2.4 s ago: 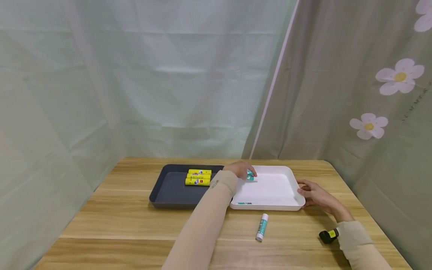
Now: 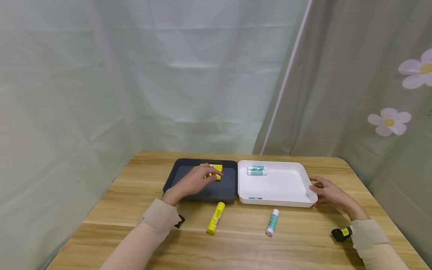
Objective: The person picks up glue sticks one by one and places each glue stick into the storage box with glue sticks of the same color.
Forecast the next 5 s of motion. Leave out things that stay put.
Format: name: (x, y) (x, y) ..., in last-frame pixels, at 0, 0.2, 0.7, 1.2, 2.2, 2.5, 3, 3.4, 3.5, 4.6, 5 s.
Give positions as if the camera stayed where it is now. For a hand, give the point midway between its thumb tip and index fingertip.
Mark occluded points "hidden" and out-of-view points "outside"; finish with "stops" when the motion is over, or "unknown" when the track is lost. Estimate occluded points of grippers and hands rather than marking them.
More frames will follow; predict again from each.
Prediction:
yellow glue stick: (216, 218) (216, 218) (216, 218) (216, 218) (215, 217) (215, 215) (215, 215) (215, 216) (215, 215) (214, 204) (211, 193)
left hand: (212, 178) (209, 183) (207, 197) (209, 206) (211, 218) (208, 218) (208, 218) (208, 217) (208, 216) (206, 205) (203, 194)

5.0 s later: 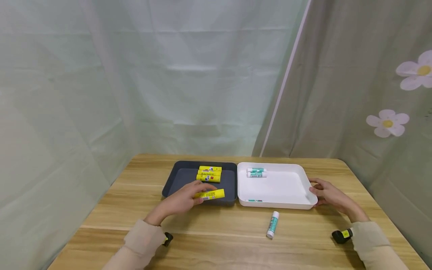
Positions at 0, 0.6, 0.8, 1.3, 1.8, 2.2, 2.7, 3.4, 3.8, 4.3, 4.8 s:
yellow glue stick: (211, 195) (209, 185) (208, 180) (208, 177) (208, 177) (209, 178) (210, 181) (209, 182) (208, 183) (207, 185) (206, 192)
left hand: (202, 196) (200, 185) (199, 181) (198, 176) (199, 176) (200, 177) (201, 181) (201, 182) (200, 184) (198, 184) (201, 180)

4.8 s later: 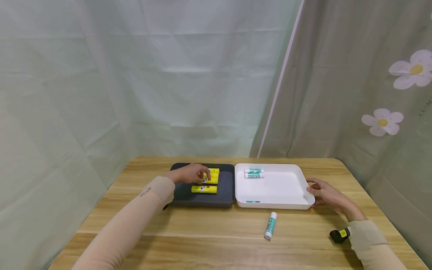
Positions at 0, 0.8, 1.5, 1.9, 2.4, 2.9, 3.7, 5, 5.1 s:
white and green glue stick: (271, 226) (271, 226) (271, 226) (271, 226) (271, 226) (271, 226) (270, 223) (268, 217) (267, 213)
left hand: (198, 182) (208, 183) (229, 200) (238, 208) (253, 218) (262, 221) (266, 228) (258, 217) (258, 214)

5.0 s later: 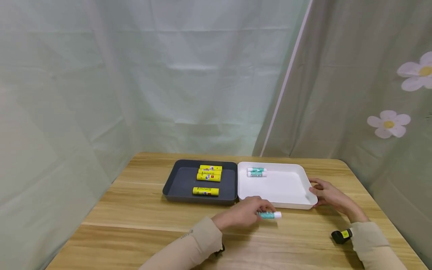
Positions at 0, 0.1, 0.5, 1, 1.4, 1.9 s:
white and green glue stick: (269, 215) (269, 212) (265, 197) (263, 189) (261, 180) (261, 176)
left hand: (260, 216) (260, 213) (257, 198) (255, 190) (253, 181) (254, 177)

